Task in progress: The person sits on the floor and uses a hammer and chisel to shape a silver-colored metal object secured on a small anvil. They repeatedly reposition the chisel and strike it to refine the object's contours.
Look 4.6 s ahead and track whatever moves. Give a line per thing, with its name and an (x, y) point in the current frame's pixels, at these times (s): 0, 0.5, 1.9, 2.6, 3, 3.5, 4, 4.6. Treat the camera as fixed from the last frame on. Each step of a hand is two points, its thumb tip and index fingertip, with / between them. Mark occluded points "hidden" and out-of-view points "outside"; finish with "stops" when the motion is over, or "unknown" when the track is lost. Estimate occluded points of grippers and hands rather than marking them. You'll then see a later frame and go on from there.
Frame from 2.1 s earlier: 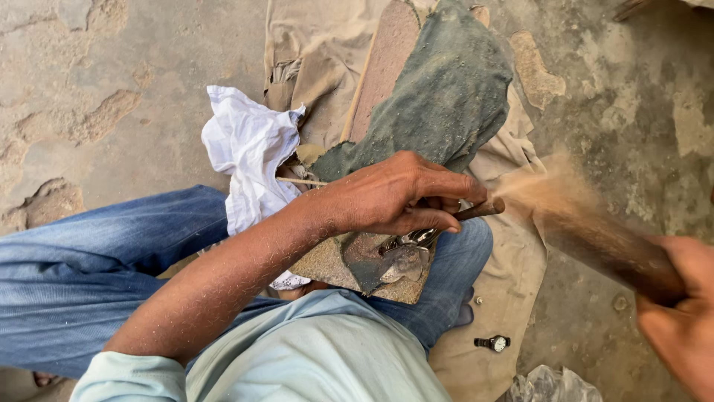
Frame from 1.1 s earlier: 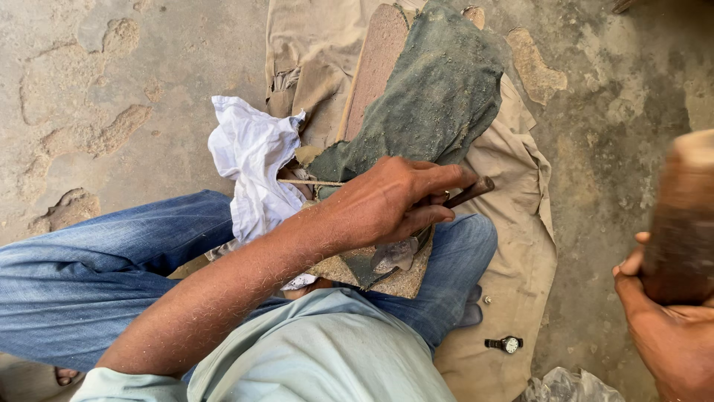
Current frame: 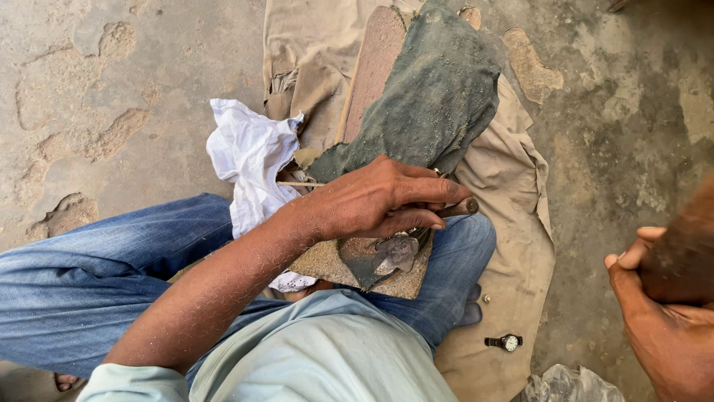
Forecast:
wooden mallet stick: (686, 255) (689, 263) (600, 199) (642, 277) (625, 181) (526, 214) (622, 257) (506, 230)
small steel chisel: (452, 210) (449, 218) (448, 205) (443, 221) (441, 200) (445, 208) (445, 204) (449, 130)
left hand: (441, 230)/(468, 194) (439, 233)/(465, 206) (441, 233)/(459, 187) (429, 242)/(451, 211) (435, 228)/(449, 188) (437, 233)/(450, 194) (435, 229)/(450, 193) (454, 160)/(460, 125)
right hand: (623, 266)/(640, 250) (620, 260)/(634, 236) (584, 251)/(599, 226) (609, 248)/(634, 226) (574, 247)/(586, 224) (570, 259)/(572, 234) (577, 243)/(603, 229) (474, 252)/(484, 234)

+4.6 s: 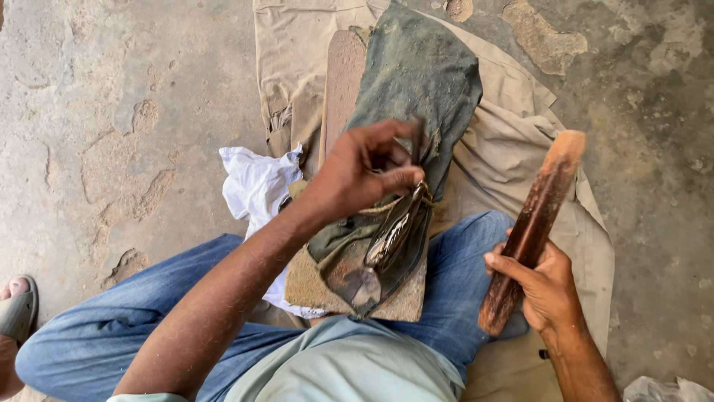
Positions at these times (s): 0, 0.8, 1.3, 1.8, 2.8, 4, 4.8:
wooden mallet stick: (533, 229) (552, 178) (558, 190) (563, 212) (528, 174) (526, 184) (580, 182)
small steel chisel: (415, 143) (455, 163) (448, 161) (450, 168) (445, 166) (440, 170) (440, 175)
left hand: (423, 173)/(428, 133) (449, 186)/(466, 141) (437, 188)/(451, 147) (436, 194)/(453, 155) (436, 192)/(442, 152) (428, 196)/(439, 158) (431, 198)/(443, 153)
right hand: (497, 258)/(510, 236) (568, 226)/(562, 193) (588, 237)/(587, 214) (583, 251)/(586, 234) (556, 220)/(546, 189) (548, 230)/(545, 202) (547, 232)/(556, 205)

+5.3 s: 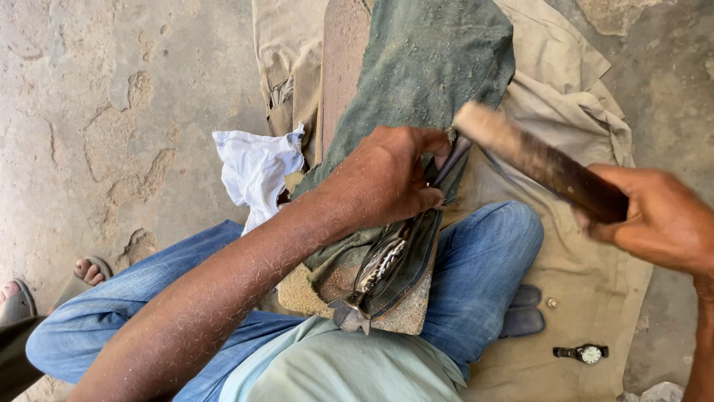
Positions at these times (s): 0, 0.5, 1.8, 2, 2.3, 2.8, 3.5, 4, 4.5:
wooden mallet stick: (547, 165) (552, 170) (650, 136) (592, 169) (558, 176) (653, 159) (645, 219) (538, 196) (657, 181)
small steel chisel: (446, 168) (445, 178) (441, 176) (444, 181) (440, 184) (440, 182) (448, 194) (439, 192) (437, 189)
left hand: (432, 199)/(443, 156) (437, 207)/(448, 161) (437, 204)/(442, 173) (438, 210)/(447, 172) (434, 205)/(442, 177) (428, 212)/(428, 185) (431, 224)/(451, 184) (428, 221)/(442, 190) (428, 221)/(437, 192)
right hand: (572, 222)/(571, 193) (574, 236)/(575, 203) (580, 215)/(594, 172) (572, 226)/(580, 194) (571, 249)/(574, 217) (572, 206)/(587, 169) (564, 239)/(583, 207) (548, 239)/(554, 214) (558, 237)/(576, 203)

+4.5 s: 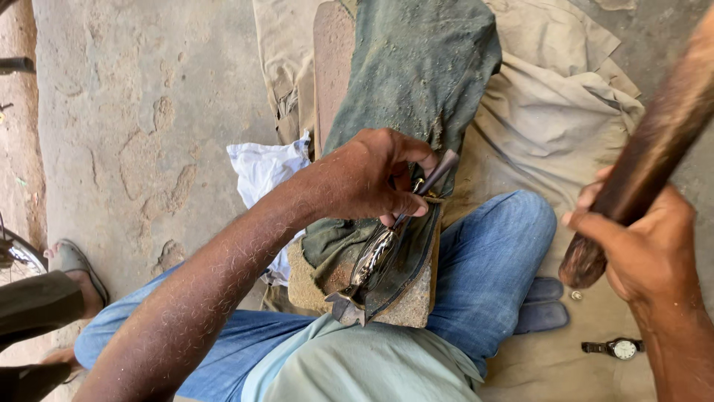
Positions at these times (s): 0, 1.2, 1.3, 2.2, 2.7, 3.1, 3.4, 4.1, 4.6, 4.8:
wooden mallet stick: (653, 151) (468, 295) (453, 305) (453, 305) (453, 305) (453, 305) (453, 305) (453, 305) (495, 309) (505, 310)
small steel chisel: (433, 179) (384, 210) (382, 217) (367, 278) (375, 293) (376, 268) (375, 278) (372, 292) (388, 304) (348, 238)
ornate silver metal piece: (375, 255) (375, 255) (376, 241) (332, 204) (345, 203) (328, 202) (338, 221) (354, 227) (364, 214) (351, 236)
dark green cloth: (413, 100) (413, 100) (413, 100) (422, 60) (407, 94) (402, 89) (389, 105) stops
thin rope loop: hidden (368, 150) (368, 150) (368, 150) (368, 150) (368, 150) (368, 150) (370, 207) (258, 205) (258, 205)
left hand: (425, 211)/(434, 183) (410, 266)/(413, 197) (415, 262)/(433, 196) (386, 273)/(374, 237) (398, 276)/(390, 255) (390, 267)/(384, 220) (392, 274)/(395, 220) (393, 292)/(399, 234) (411, 302)/(411, 235) (376, 245)/(381, 192)
right hand: (571, 226)/(587, 190) (473, 324)/(489, 276) (474, 289)/(482, 254) (491, 22)/outside (446, 15)/outside (482, 77)/(516, 23) (489, 177)/(500, 137) (543, 209)/(561, 174) (512, 192)/(509, 184) (510, 196)/(514, 177)

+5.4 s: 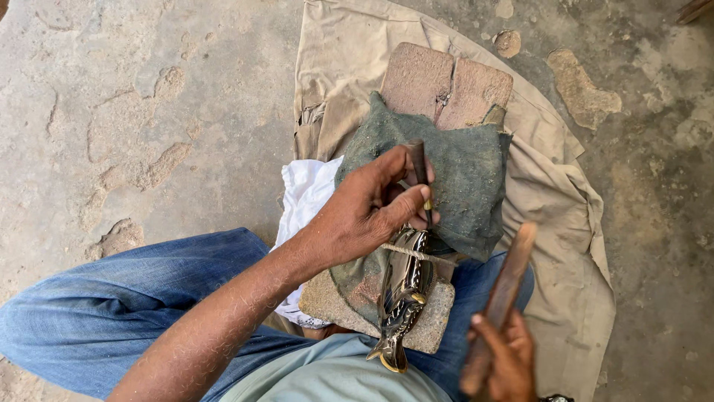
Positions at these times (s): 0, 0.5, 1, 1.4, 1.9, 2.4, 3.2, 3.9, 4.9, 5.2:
wooden mallet stick: (499, 307) (654, 277) (687, 282) (604, 223) (631, 268) (545, 230) (536, 220) (602, 163) (629, 173) (533, 182)
small steel chisel: (423, 184) (450, 198) (459, 213) (450, 200) (430, 188) (436, 197) (432, 194) (429, 195) (419, 194) (415, 189)
left hand: (430, 192)/(432, 182) (441, 228)/(463, 177) (450, 238)/(470, 193) (446, 221)/(467, 186) (425, 209)/(441, 175) (426, 212)/(444, 186) (424, 209)/(436, 179) (423, 212)/(433, 179) (414, 215)/(420, 180) (416, 209)/(415, 172)
right hand: (477, 318)/(488, 306) (594, 282)/(625, 256) (640, 276)/(652, 260) (616, 284)/(632, 267) (582, 281)/(614, 232) (588, 284)/(600, 248) (588, 274)/(590, 239) (561, 248)/(577, 209) (563, 220)/(583, 197) (555, 243)/(558, 210)

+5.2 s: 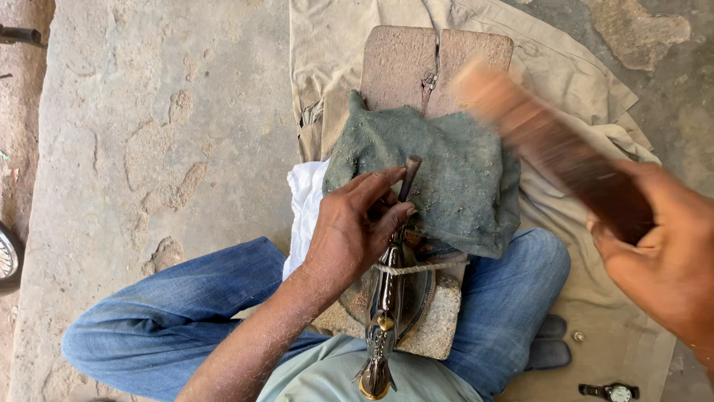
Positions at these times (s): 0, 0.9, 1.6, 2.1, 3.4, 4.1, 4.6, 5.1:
wooden mallet stick: (558, 156) (567, 124) (541, 128) (596, 123) (661, 219) (713, 191) (653, 178) (553, 215)
small steel chisel: (405, 188) (414, 195) (407, 188) (414, 193) (416, 193) (420, 197) (423, 205) (410, 202)
left hand: (409, 210)/(404, 168) (417, 214)/(416, 175) (410, 213)/(400, 178) (415, 217)/(410, 179) (416, 210)/(424, 177) (417, 217)/(427, 178) (419, 220)/(431, 189) (419, 216)/(421, 188)
right hand: (599, 226)/(600, 185) (584, 206)/(583, 160) (566, 185)/(567, 152) (563, 194)/(563, 160) (593, 246)/(617, 216) (615, 254)/(647, 253) (620, 270)/(645, 255) (609, 262)/(648, 248)

